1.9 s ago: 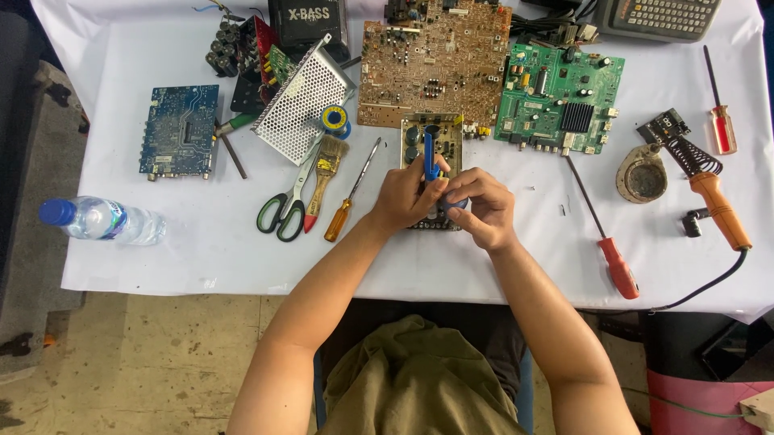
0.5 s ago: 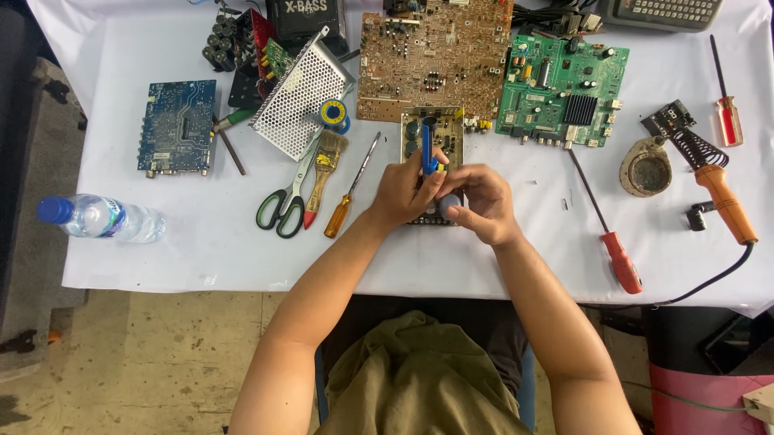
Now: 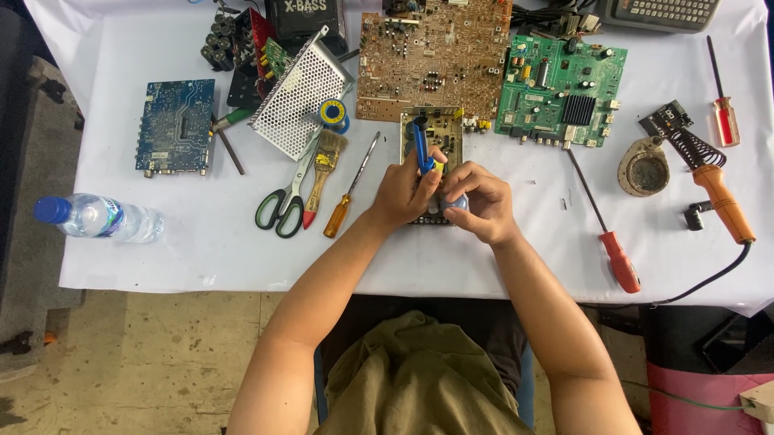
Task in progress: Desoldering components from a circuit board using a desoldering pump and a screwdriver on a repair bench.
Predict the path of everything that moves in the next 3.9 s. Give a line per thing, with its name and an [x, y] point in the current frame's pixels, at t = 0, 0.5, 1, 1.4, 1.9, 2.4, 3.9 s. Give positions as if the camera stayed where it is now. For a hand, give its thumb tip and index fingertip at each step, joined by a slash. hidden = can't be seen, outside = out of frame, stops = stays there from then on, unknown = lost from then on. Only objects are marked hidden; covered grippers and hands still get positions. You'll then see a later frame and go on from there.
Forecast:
right hand: [445, 211]/[449, 200] [467, 192]/[467, 185] [467, 191]/[468, 182] [462, 193]/[463, 186] [459, 193]/[459, 188] [451, 198]/[452, 193] [443, 212]/[446, 206]

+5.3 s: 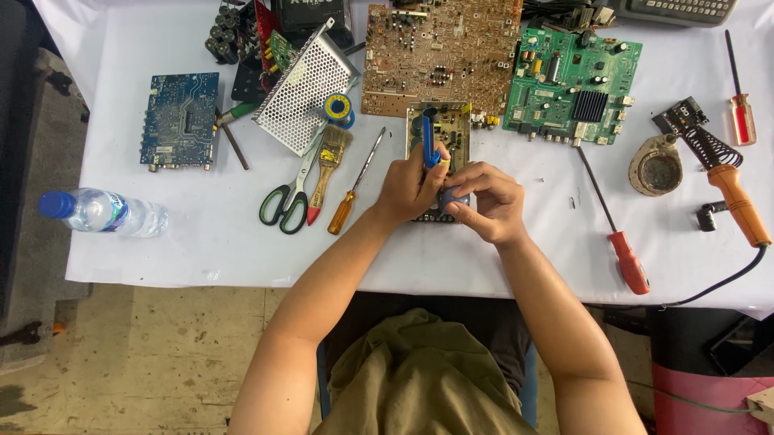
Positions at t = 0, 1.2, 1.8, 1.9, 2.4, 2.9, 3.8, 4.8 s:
blue desoldering pump: [431, 157] [429, 157] [431, 398] outside outside outside [407, 416] outside
left hand: [443, 164]/[447, 155] [440, 161]/[446, 153] outside/[522, 412] outside outside outside outside outside

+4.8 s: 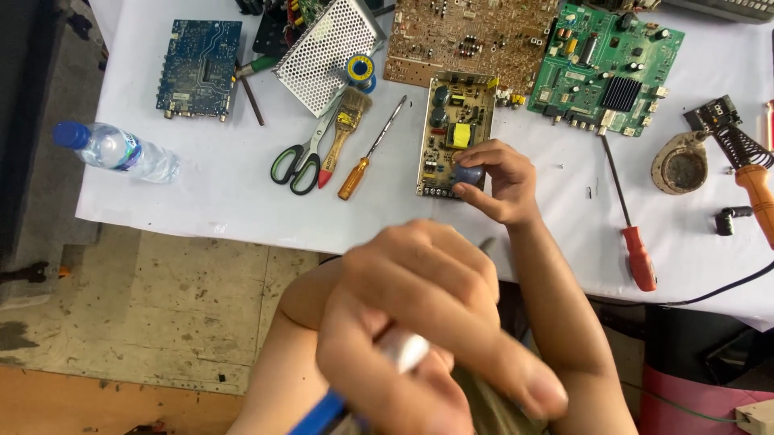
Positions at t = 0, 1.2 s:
blue desoldering pump: [385, 360] [431, 127]
left hand: [436, 409]/[450, 411] [447, 128]/[443, 150]
right hand: [457, 186]/[466, 166] [468, 168]/[480, 152]

